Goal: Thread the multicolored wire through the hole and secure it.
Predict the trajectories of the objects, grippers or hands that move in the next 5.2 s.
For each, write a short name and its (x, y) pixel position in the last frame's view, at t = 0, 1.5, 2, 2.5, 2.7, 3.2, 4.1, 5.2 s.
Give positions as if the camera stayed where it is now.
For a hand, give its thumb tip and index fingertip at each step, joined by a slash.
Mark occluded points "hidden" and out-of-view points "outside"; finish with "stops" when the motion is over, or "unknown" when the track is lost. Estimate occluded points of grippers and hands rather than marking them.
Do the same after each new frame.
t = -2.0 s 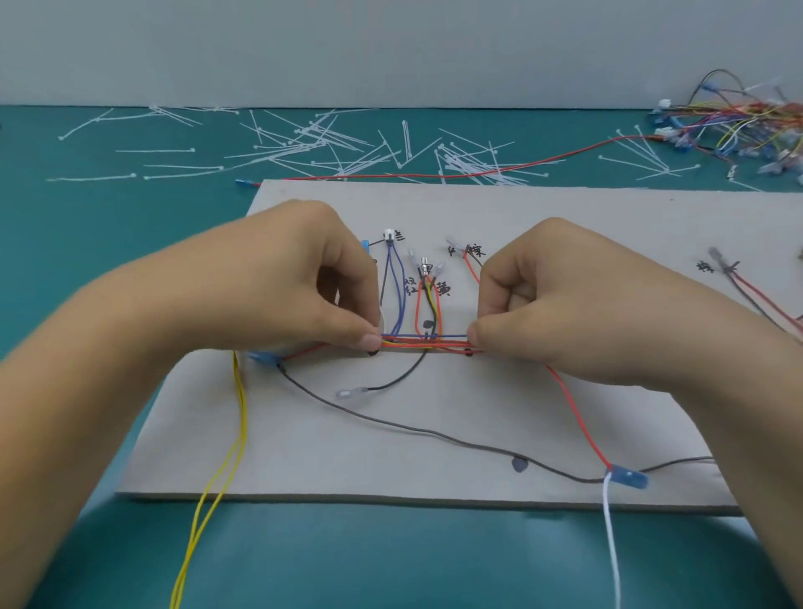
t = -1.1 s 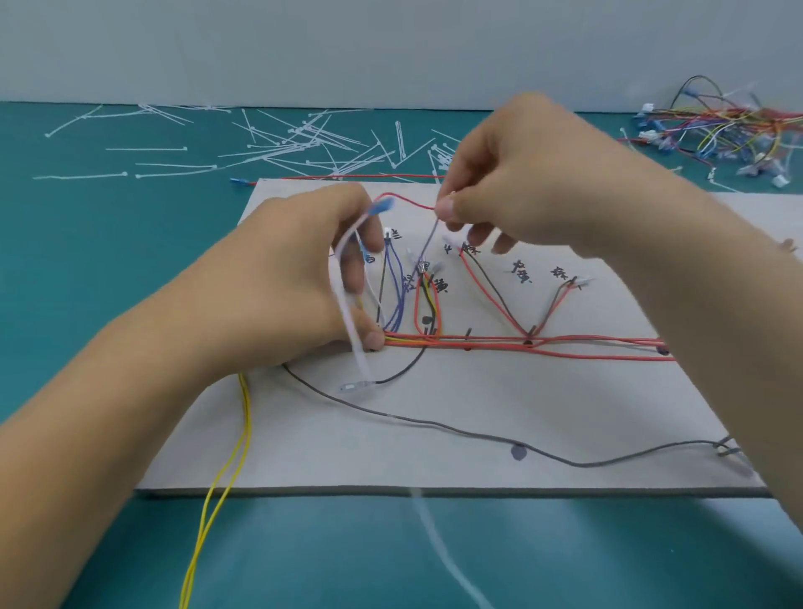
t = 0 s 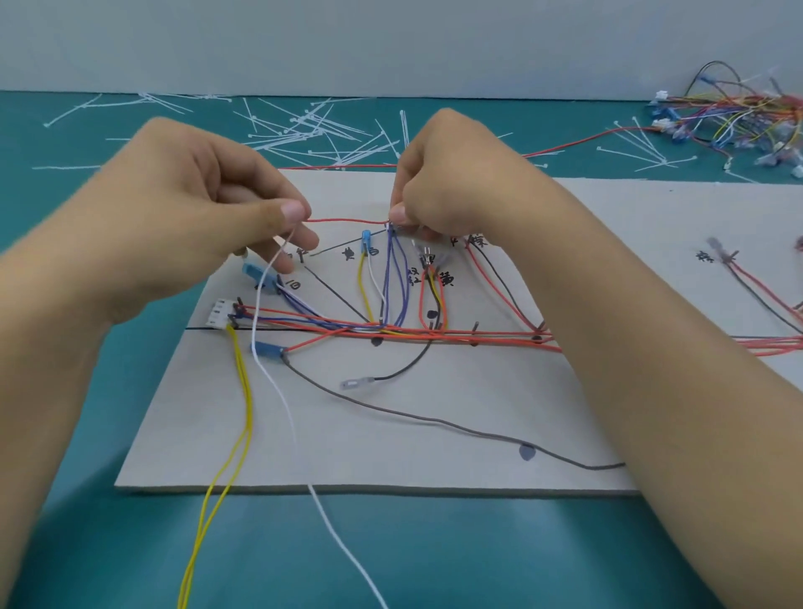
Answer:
white wire with blue connector and red lead: (263, 367) (358, 396) (339, 349) (399, 370) (429, 345) (458, 336) (467, 328) (500, 335)
left hand: (300, 215)/(303, 213) (282, 258)/(303, 251) (300, 246)/(311, 240) (300, 252)/(320, 247) (293, 252)/(328, 240) (375, 245)/(392, 226) (378, 246)/(408, 215) (457, 330)/(451, 332)

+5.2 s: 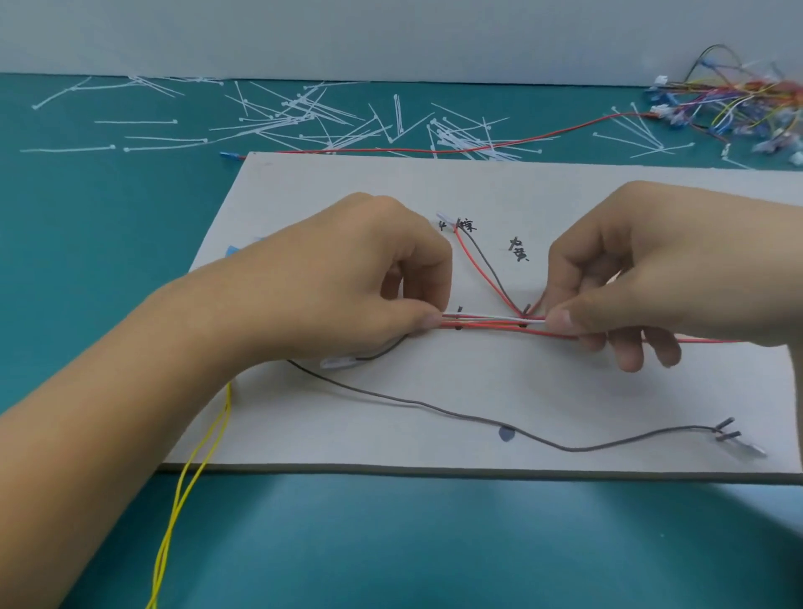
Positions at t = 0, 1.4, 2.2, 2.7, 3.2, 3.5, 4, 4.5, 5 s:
white wire with blue connector and red lead: (483, 318) (402, 303) (469, 303) (476, 321) (299, 296) (303, 295) (310, 297) (310, 291) (312, 288)
left hand: (440, 313)/(434, 314) (387, 300)/(373, 299) (434, 308)/(444, 299) (448, 313)/(459, 314) (550, 308)/(538, 306) (554, 311)/(562, 317) (557, 313)/(558, 323) (505, 305)/(504, 314) (507, 305)/(504, 313)
right hand: (549, 315)/(560, 323) (457, 293)/(484, 294) (559, 280)/(546, 273) (554, 322)/(569, 316) (548, 321)/(553, 292) (557, 318)/(565, 295) (575, 297)/(546, 301) (530, 288)/(519, 293) (527, 309)/(516, 291)

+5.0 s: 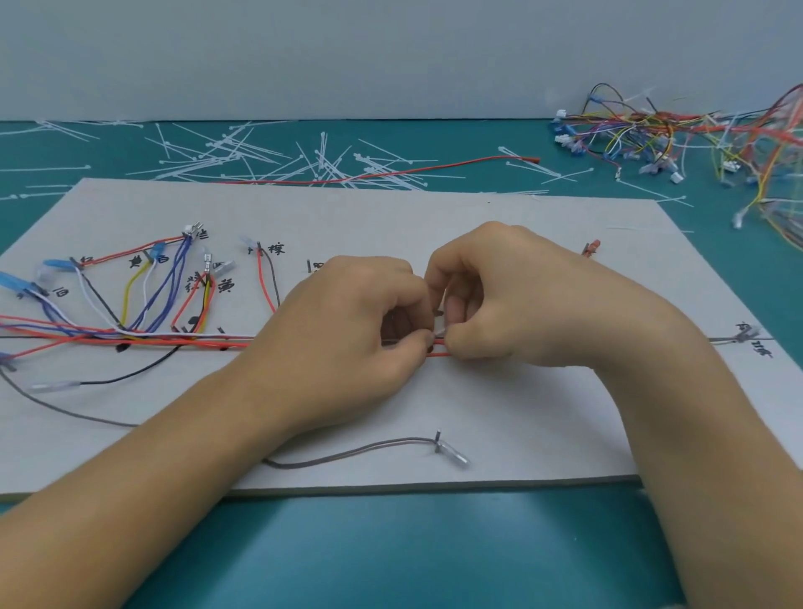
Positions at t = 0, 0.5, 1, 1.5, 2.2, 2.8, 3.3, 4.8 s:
white wire with blue connector and red lead: (226, 335) (218, 337) (223, 338) (228, 339) (333, 342) (319, 338) (412, 336) (395, 337)
long yellow wire: outside outside outside outside outside outside outside (279, 529)
white wiring layout board: (358, 331) (358, 331) (358, 331) (358, 331) (358, 331) (359, 330) (441, 328) (488, 320)
left hand: (423, 334)/(421, 341) (430, 329)/(428, 337) (426, 331)/(422, 338) (427, 331)/(423, 338) (339, 307)/(368, 291) (291, 338)/(289, 332) (377, 337)/(381, 335) (276, 359)/(285, 362)
right hand: (443, 335)/(432, 319) (463, 308)/(435, 305) (457, 306)/(438, 305) (441, 320)/(422, 290) (439, 288)/(421, 300) (429, 331)/(427, 332) (510, 317)/(502, 319) (326, 342)/(337, 355)

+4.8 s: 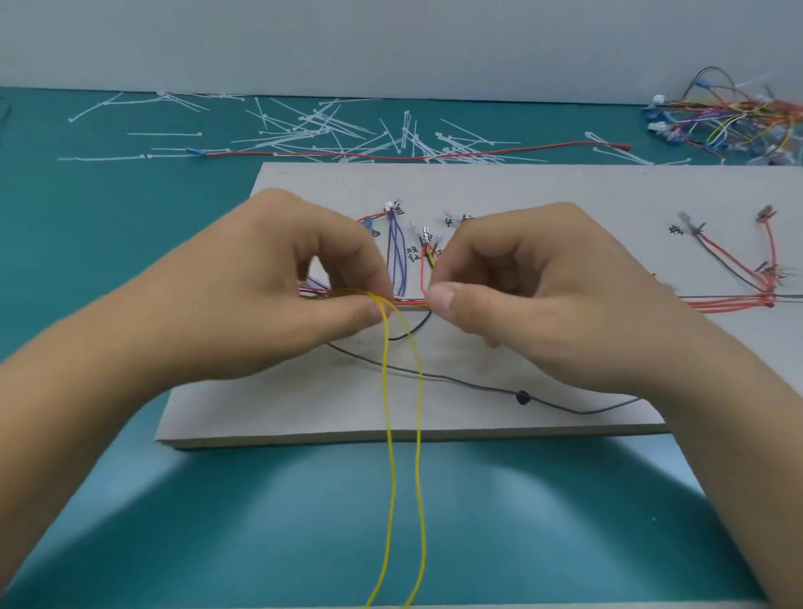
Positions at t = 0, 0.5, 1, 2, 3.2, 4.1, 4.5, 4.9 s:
long yellow wire: (401, 439) (497, 425) (517, 240) (521, 305) (531, 293) (552, 273) (549, 250) (574, 240)
left hand: (380, 306)/(389, 310) (424, 277)/(429, 272) (363, 265)/(380, 251) (237, 301)/(228, 254) (473, 295)/(474, 299) (473, 294)/(461, 295) (454, 300)/(473, 293) (440, 302)/(522, 294)
right hand: (432, 293)/(439, 308) (453, 325)/(443, 304) (539, 277)/(484, 229) (537, 302)/(535, 304) (535, 297)/(571, 307) (527, 243)/(582, 238) (493, 232)/(548, 234) (500, 225)/(547, 233)

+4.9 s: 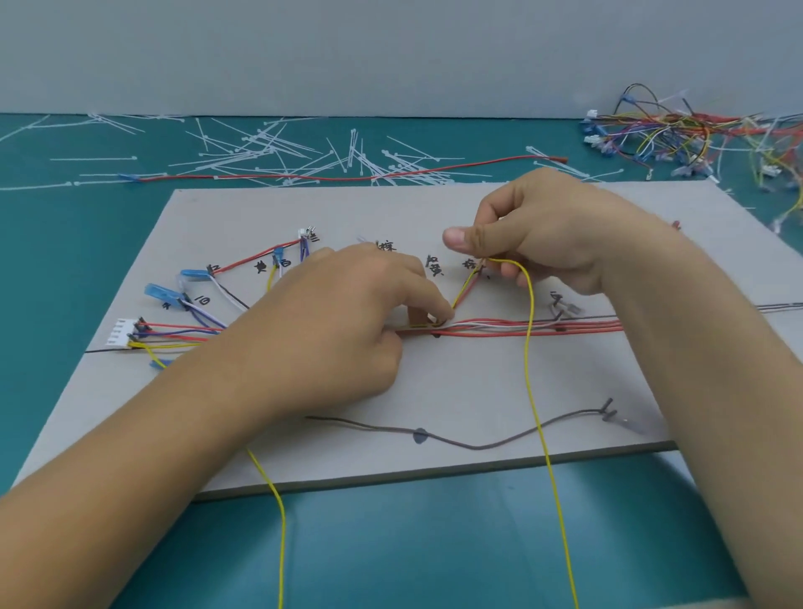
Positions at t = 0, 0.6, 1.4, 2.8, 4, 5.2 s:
long yellow wire: (499, 261) (438, 261) (430, 262) (443, 334) (489, 320) (401, 320)
white wiring layout board: (489, 320) (489, 320) (489, 320) (489, 320) (489, 320) (398, 313)
left hand: (379, 326)/(460, 314) (377, 325)/(446, 320) (385, 329)/(425, 319) (436, 329)/(439, 324) (442, 323)/(443, 323) (327, 332)/(330, 318)
right hand: (436, 246)/(483, 251) (438, 248)/(451, 253) (422, 239)/(432, 251) (447, 261)/(438, 256) (544, 307)/(539, 319) (466, 312)/(464, 312)

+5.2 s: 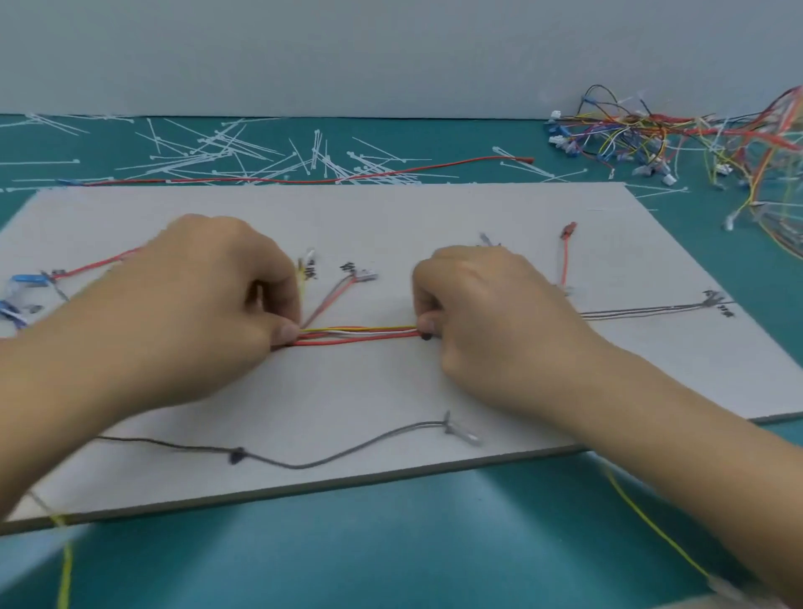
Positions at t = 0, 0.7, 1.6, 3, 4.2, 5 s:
long yellow wire: (364, 329) (366, 323) (401, 320) (367, 317) (385, 315) (385, 316)
white wiring layout board: (351, 326) (287, 329) (278, 328) (134, 316) (159, 321) (159, 321)
left hand: (287, 345)/(288, 330) (365, 321)/(344, 339) (357, 328)/(356, 314) (337, 321)/(354, 325) (363, 312)/(371, 311) (362, 315)/(369, 316)
right hand: (431, 318)/(429, 319) (383, 319)/(384, 327) (480, 320)/(476, 308) (429, 297)/(403, 309) (565, 301)/(554, 298) (588, 299)/(570, 297)

